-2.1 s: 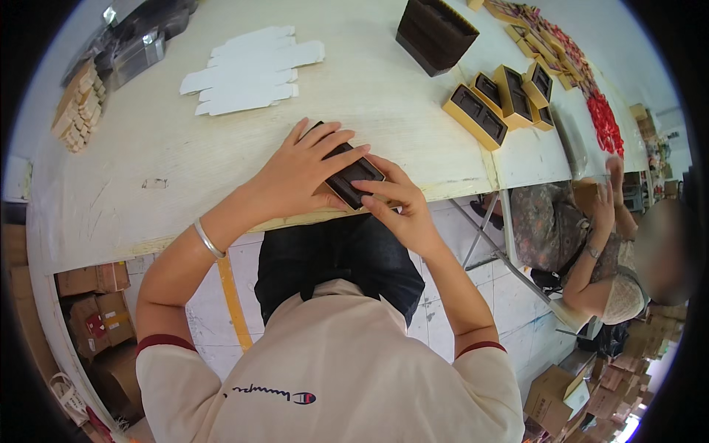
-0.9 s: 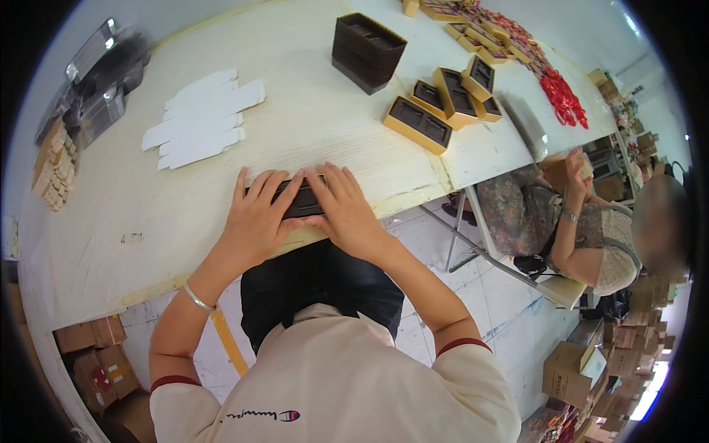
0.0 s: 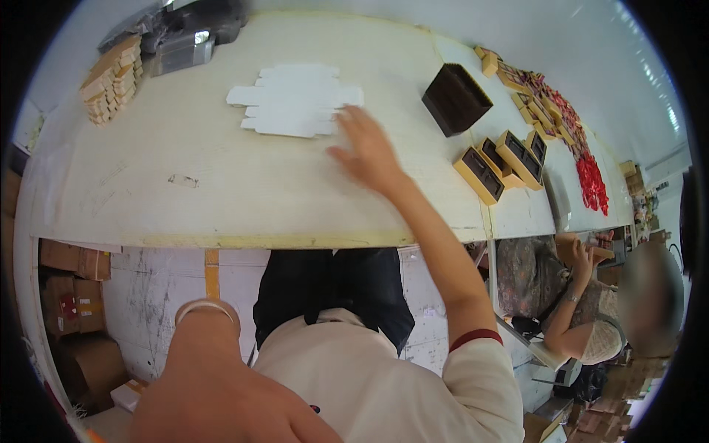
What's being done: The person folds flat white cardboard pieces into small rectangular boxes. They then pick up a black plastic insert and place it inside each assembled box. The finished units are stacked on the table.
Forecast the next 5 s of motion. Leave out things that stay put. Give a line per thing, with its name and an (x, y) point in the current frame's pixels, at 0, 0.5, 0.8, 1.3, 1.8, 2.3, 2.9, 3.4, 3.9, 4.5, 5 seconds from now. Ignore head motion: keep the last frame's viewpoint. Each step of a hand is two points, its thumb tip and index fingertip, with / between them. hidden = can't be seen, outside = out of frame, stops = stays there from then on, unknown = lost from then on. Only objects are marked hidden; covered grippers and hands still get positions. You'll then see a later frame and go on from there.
white and gold cardboard box: (295, 100) (294, 109) (283, 141) (273, 149) (331, 151) (387, 204) (386, 202) (393, 201) (377, 222) (384, 214) (394, 210)
right hand: (332, 149)/(339, 117) (299, 150)/(301, 144) (270, 181)/(277, 182) (287, 189)/(278, 173) (369, 187)/(368, 175) (407, 239)/(412, 224) (403, 240)/(409, 233) (368, 271)/(368, 246) (399, 257)/(404, 245) (382, 245)/(382, 232) (388, 247)/(390, 225)

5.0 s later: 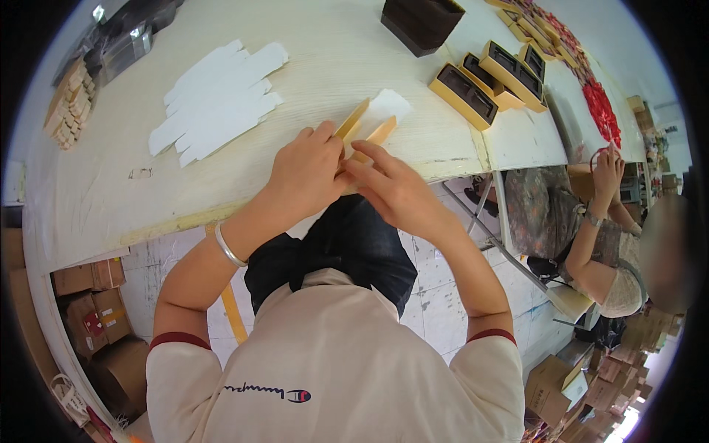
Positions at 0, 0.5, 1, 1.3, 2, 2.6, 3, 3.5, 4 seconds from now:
white and gold cardboard box: (357, 150) (350, 164) (349, 154) (353, 141) (352, 134) (342, 149) (345, 156) (339, 147) (341, 144)
left hand: (351, 176)/(337, 159) (330, 217)/(331, 191) (348, 188)/(340, 181) (352, 181)/(350, 178) (352, 187)/(344, 177) (325, 196)/(328, 171) (334, 204)/(334, 179) (347, 189)/(341, 187) (343, 169)/(341, 153)
right hand: (355, 194)/(352, 168) (356, 210)/(362, 191) (372, 205)/(362, 177) (370, 194)/(364, 177) (360, 194)/(354, 178) (373, 195)/(357, 166) (376, 198)/(369, 183) (384, 203)/(364, 173) (352, 175)/(359, 164)

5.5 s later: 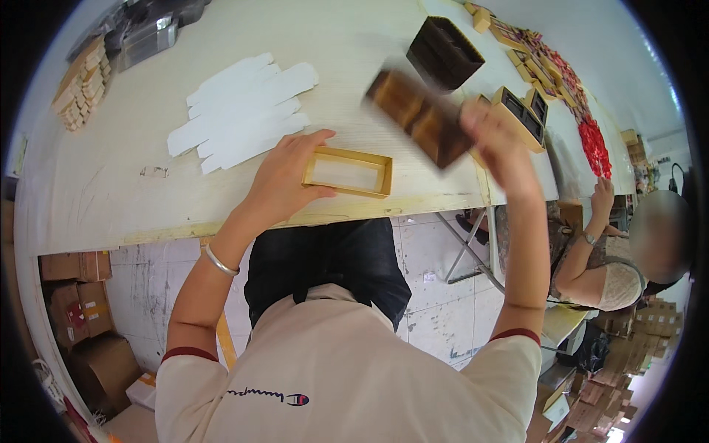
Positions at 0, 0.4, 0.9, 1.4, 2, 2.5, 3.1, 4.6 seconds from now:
white and gold cardboard box: (348, 173) (358, 194) (353, 193) (359, 180) (357, 175) (359, 171) (507, 115) (516, 87)
black plastic insert: (421, 116) (372, 182) (361, 177) (362, 170) (358, 168) (360, 168) (508, 111) (518, 85)
white and gold cardboard box: (243, 112) (243, 112) (243, 112) (243, 112) (243, 112) (243, 112) (244, 107) (367, 162)
left hand: (329, 193)/(332, 135) (340, 202)/(356, 148) (348, 202)/(361, 145) (353, 179)/(373, 145) (345, 179)/(371, 149) (349, 166)/(372, 138) (243, 162)/(242, 139) (351, 214)/(353, 206)
right hand: (462, 107)/(453, 115) (399, 155)/(392, 164) (399, 201)/(388, 178) (380, 205)/(378, 177) (371, 212)/(368, 169) (363, 211)/(363, 178) (517, 115)/(524, 99) (428, 202)/(445, 163)

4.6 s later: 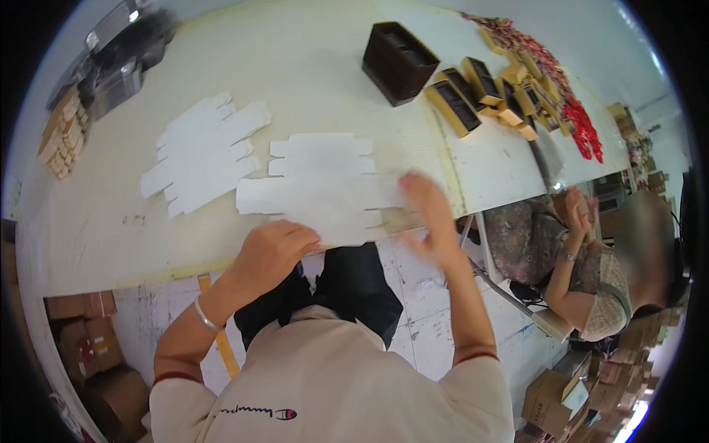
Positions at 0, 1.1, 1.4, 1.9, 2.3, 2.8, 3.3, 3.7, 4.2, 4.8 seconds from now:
white and gold cardboard box: (323, 190) (335, 211) (324, 218) (324, 216) (332, 209) (346, 203) (345, 199) (339, 195) (337, 182) (332, 175)
left hand: (313, 246)/(314, 238) (316, 217)/(311, 199) (307, 192)/(321, 171) (317, 194)/(331, 183) (315, 228)/(312, 212) (339, 236)/(334, 209) (338, 247)/(338, 230) (339, 233)/(337, 225) (340, 213)/(336, 198) (340, 209)/(338, 197)
right hand: (391, 223)/(402, 181) (324, 253)/(314, 231) (361, 262)/(354, 244) (337, 254)/(334, 240) (337, 226)/(337, 220) (345, 253)/(343, 228) (346, 238)/(346, 224) (371, 254)/(348, 218) (344, 211)/(355, 189) (351, 217)/(350, 198)

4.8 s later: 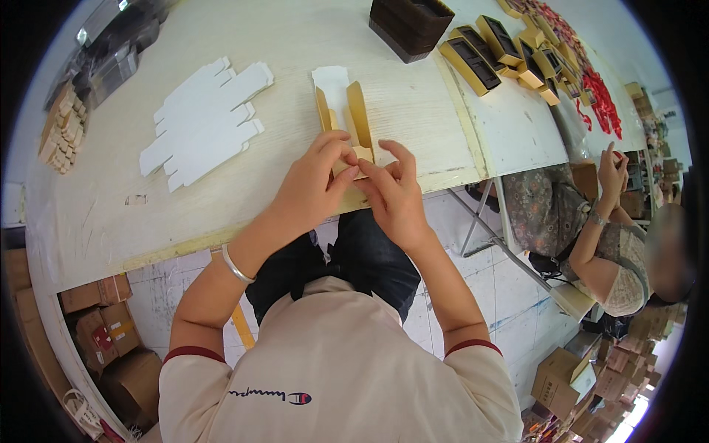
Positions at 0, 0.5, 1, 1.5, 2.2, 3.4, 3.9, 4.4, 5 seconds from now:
white and gold cardboard box: (343, 135) (359, 138) (340, 173) (333, 187) (324, 177) (335, 165) (336, 154) (327, 146) (315, 145)
left hand: (353, 170)/(351, 158) (337, 185)/(339, 180) (323, 200)/(329, 188) (306, 234)/(320, 204) (341, 220)/(336, 218) (335, 226)/(329, 211) (314, 185)/(331, 126) (318, 174)/(324, 122) (321, 167)/(320, 107)
right hand: (366, 180)/(363, 159) (365, 191)/(358, 171) (367, 213)/(354, 190) (366, 232)/(359, 207) (376, 233)/(351, 209) (352, 218)/(344, 210) (429, 29)/(431, 16) (420, 21)/(426, 25) outside

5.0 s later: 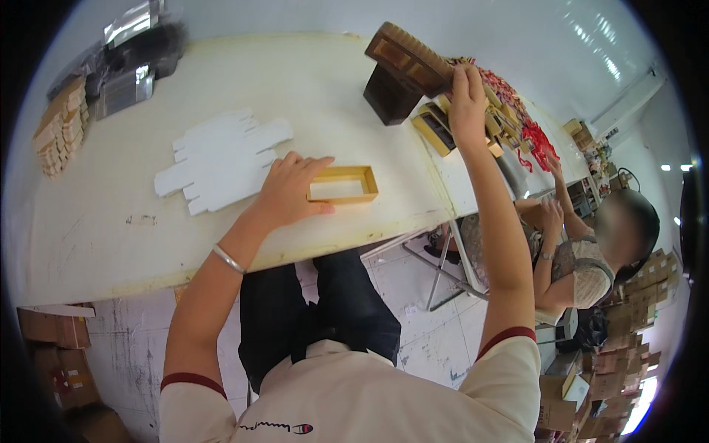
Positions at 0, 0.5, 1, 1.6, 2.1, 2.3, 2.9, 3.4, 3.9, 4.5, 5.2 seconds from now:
white and gold cardboard box: (341, 185) (352, 207) (341, 207) (343, 207) (349, 203) (351, 202) (348, 202) (438, 124) (431, 123) stops
nested black plastic inserts: (412, 60) (363, 187) (345, 193) (347, 193) (350, 193) (350, 193) (350, 195) (439, 120) (433, 120) stops
white and gold cardboard box: (223, 161) (223, 161) (223, 161) (223, 161) (223, 161) (223, 161) (223, 161) (227, 156) (231, 174) (228, 172) (340, 207)
left hand: (328, 213)/(330, 162) (333, 215)/(347, 160) (322, 206)/(338, 165) (334, 198)/(341, 174) (329, 205)/(350, 177) (330, 210)/(350, 179) (321, 219)/(345, 167) (221, 217)/(216, 188) (220, 236)/(223, 227) (207, 216)/(209, 205) (335, 247)/(342, 229)
right hand: (451, 71)/(445, 78) (394, 159)/(387, 174) (375, 209)/(365, 189) (361, 217)/(354, 189) (356, 214)/(351, 189) (360, 217)/(351, 191) (354, 229)/(353, 199) (441, 157)/(448, 143) (377, 200)/(378, 179) (268, 201)/(270, 194) (376, 237)/(377, 220)

